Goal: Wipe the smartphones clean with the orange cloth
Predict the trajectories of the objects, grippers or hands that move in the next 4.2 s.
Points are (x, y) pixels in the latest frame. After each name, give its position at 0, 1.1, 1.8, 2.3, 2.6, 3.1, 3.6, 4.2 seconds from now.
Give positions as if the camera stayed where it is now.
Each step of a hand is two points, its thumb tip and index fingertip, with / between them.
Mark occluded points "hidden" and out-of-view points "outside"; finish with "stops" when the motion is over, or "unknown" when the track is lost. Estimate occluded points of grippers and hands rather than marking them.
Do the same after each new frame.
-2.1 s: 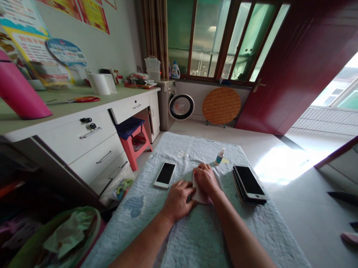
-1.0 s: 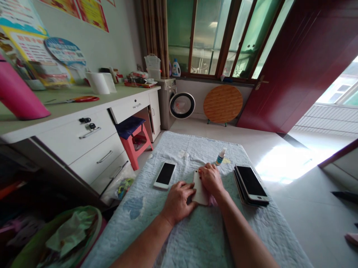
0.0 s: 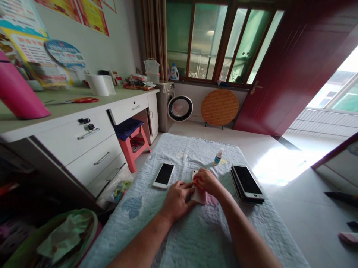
orange cloth: (197, 181) (205, 180) (200, 193) (201, 176) (194, 187) (196, 169) (205, 172) (193, 187)
right hand: (198, 179)/(193, 182) (207, 178)/(206, 184) (202, 193)/(200, 195) (203, 176)/(200, 180) (196, 184)/(193, 188) (196, 169)/(194, 171) (205, 171)/(204, 174) (195, 185)/(194, 191)

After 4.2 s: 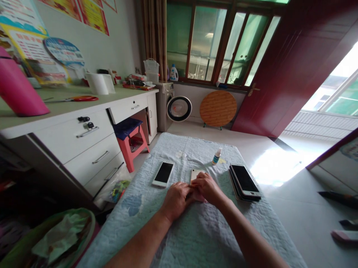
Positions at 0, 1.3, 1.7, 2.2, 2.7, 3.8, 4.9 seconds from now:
orange cloth: (193, 185) (196, 193) (197, 197) (198, 203) hidden (204, 184) (204, 183)
left hand: (199, 195)/(196, 196) (188, 199)/(197, 187) (186, 191)/(195, 182) (184, 194)/(196, 189) (185, 193)/(196, 189) (189, 198)/(196, 188) (195, 199)/(196, 188)
right hand: (195, 184)/(193, 189) (199, 193)/(194, 197) (193, 196)/(189, 199) (201, 205)/(196, 208) (192, 204)/(190, 207) (204, 186)/(202, 189) (205, 183)/(203, 186)

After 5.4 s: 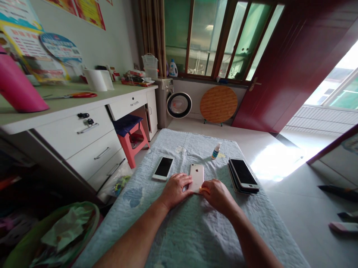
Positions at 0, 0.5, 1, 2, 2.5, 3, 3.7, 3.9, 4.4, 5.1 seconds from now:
orange cloth: (203, 191) (202, 194) (195, 195) (197, 194) (202, 178) (195, 188) (193, 175) (193, 172) (192, 164) (192, 170)
left hand: (193, 193)/(194, 183) (192, 190)/(195, 182) (189, 186)/(195, 182) (187, 185)/(195, 183) (188, 190)/(195, 181) (192, 188)/(195, 182) (193, 187)/(192, 171) (194, 190)/(192, 171) (194, 191)/(196, 182) (194, 190)/(197, 184)
right hand: (203, 189)/(204, 194) (204, 196)/(202, 197) (196, 194)/(193, 194) (199, 195)/(195, 195) (202, 180)/(199, 181) (196, 188)/(193, 191) (192, 187)/(184, 187) (192, 179)/(188, 180) (193, 165)/(191, 166) (192, 169)/(189, 170)

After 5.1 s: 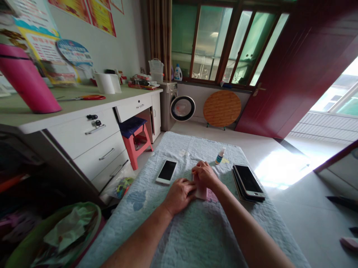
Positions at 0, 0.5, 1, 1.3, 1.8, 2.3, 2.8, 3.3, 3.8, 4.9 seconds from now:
orange cloth: (196, 174) (195, 179) (199, 169) (208, 171) (204, 176) (199, 169) (205, 169) (205, 181) (202, 173) (216, 183)
right hand: (195, 173)/(192, 174) (194, 177)/(192, 179) (201, 169)/(199, 172) (208, 171)/(207, 174) (200, 180)/(201, 184) (199, 173)/(198, 175) (206, 169)/(204, 172) (207, 185)/(205, 188) (203, 176)/(200, 177) (213, 184)/(210, 186)

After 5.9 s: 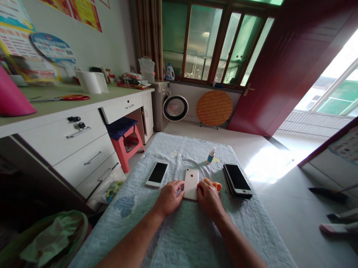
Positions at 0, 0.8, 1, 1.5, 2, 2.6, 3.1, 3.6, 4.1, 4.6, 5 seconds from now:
rose-gold iPhone: (191, 185) (190, 184) (191, 183) (191, 181) (189, 178) (211, 170) (237, 176) (237, 178) stops
left hand: (182, 193)/(187, 185) (186, 191)/(187, 182) (188, 191)/(189, 183) (192, 197)/(194, 187) (191, 194)/(194, 182) (187, 190)/(191, 180) (183, 187)/(188, 179) (182, 186)/(188, 179) (181, 185)/(186, 178) (173, 178)/(177, 170) (164, 178)/(160, 166)
right hand: (200, 189)/(197, 192) (200, 189)/(197, 184) (197, 187)/(196, 182) (189, 186)/(188, 184) (195, 182)/(190, 179) (209, 179)/(216, 169) (234, 177)/(242, 171) (233, 178)/(242, 172) (232, 179)/(242, 172) (232, 174)/(237, 168) (212, 184)/(210, 181)

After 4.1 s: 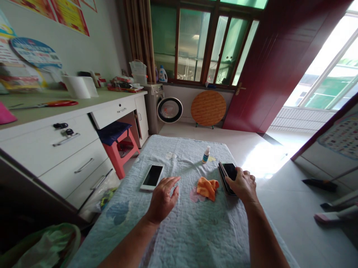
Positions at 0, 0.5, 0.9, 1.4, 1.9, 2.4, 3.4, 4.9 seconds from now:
orange cloth: (208, 188) (208, 188) (204, 189) (200, 185) (196, 190) (195, 191) (198, 192) (186, 182)
white smartphone with black screen: (152, 176) (152, 176) (154, 177) (155, 178) (159, 179) (177, 187) (181, 189) (185, 195)
left hand: (176, 186)/(181, 179) (168, 180)/(171, 172) (160, 181)/(155, 169) (158, 181)/(151, 170) (161, 184)/(156, 168) (178, 195)/(175, 176) (185, 196)/(183, 181) (186, 211)/(187, 184)
right hand: (227, 176)/(237, 169) (227, 172)/(232, 165) (208, 183)/(206, 180) (202, 186)/(202, 185) (198, 186)/(197, 172) (195, 182)/(196, 185) (198, 186)/(195, 184) (189, 186)/(184, 186)

